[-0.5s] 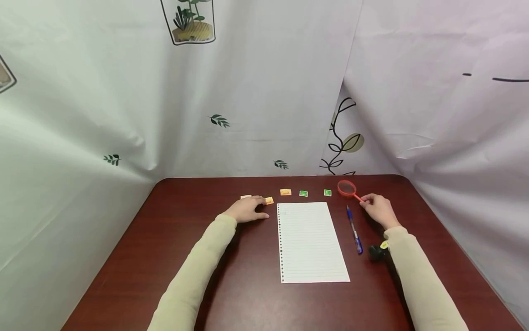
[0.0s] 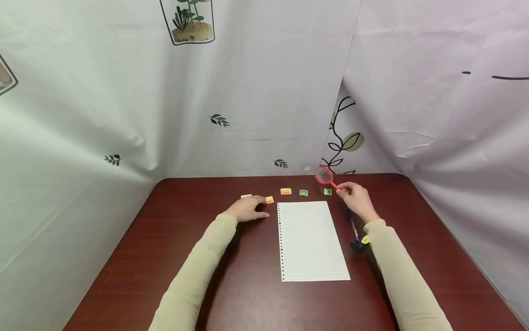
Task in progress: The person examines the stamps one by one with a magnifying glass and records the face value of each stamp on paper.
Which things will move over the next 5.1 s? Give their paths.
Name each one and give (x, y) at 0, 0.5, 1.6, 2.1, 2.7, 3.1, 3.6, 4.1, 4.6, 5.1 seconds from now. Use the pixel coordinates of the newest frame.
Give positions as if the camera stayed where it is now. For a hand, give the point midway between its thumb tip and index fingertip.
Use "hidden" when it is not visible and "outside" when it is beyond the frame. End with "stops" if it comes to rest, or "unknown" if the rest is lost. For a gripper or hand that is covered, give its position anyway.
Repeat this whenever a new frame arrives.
red magnifying glass: (327, 177) (295, 180) (278, 190) (276, 195) (275, 198) (275, 198) (278, 192) (286, 186) (307, 182) (343, 184)
right hand: (337, 191) (304, 193) (287, 201) (286, 204) (287, 207) (287, 206) (289, 202) (296, 196) (318, 194) (355, 197)

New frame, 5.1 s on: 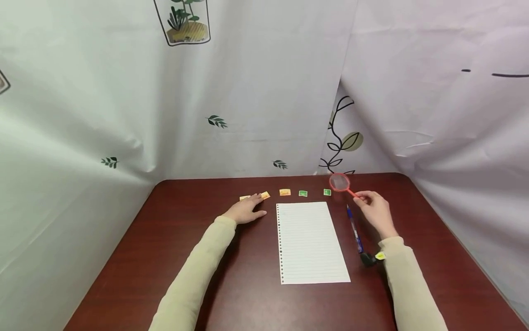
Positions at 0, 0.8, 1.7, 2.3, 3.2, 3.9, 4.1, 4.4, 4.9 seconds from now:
red magnifying glass: (342, 185) (366, 198) stops
right hand: (355, 198) (380, 211) (380, 216) (380, 216) (380, 214) (368, 211) (364, 213) (359, 215) (354, 217)

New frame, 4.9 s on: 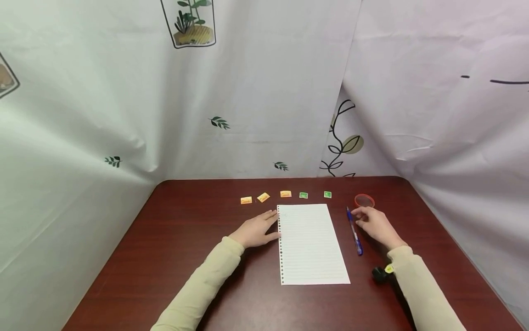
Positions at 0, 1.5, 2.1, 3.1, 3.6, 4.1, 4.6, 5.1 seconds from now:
blue pen: (355, 231) (326, 223) (322, 218) (324, 190) (330, 188) (338, 189) (338, 196) (333, 197)
right hand: (354, 219) (337, 217) (337, 219) (327, 207) (326, 206) (326, 206) (319, 207) (312, 206)

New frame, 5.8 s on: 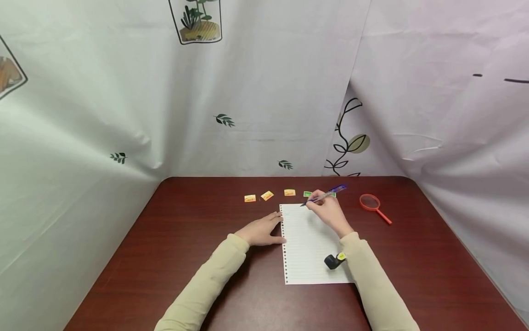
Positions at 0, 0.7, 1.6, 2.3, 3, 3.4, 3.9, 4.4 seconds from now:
blue pen: (324, 196) (316, 199) stops

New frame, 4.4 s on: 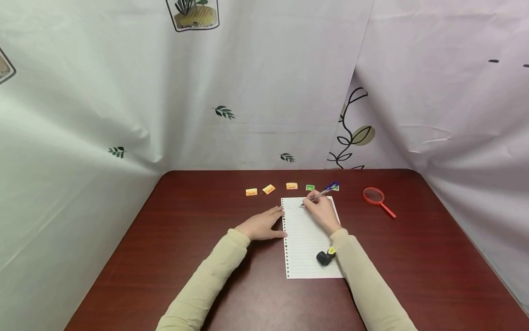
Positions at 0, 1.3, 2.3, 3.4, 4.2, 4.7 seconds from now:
blue pen: (320, 195) (320, 195) (321, 195) (324, 193) (327, 196) (341, 202)
right hand: (304, 203) (304, 202) (305, 202) (307, 200) (309, 197) (326, 198)

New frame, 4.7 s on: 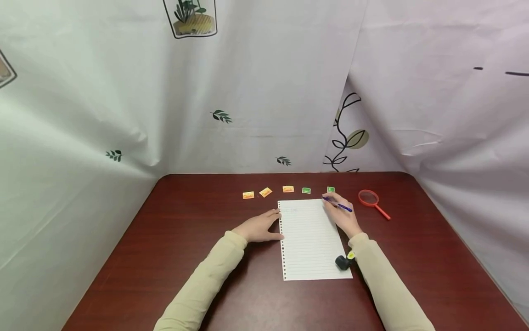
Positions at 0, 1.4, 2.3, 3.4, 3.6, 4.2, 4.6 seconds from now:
blue pen: (336, 204) (348, 223) (345, 227) stops
right hand: (321, 200) (338, 214) (340, 216) stops

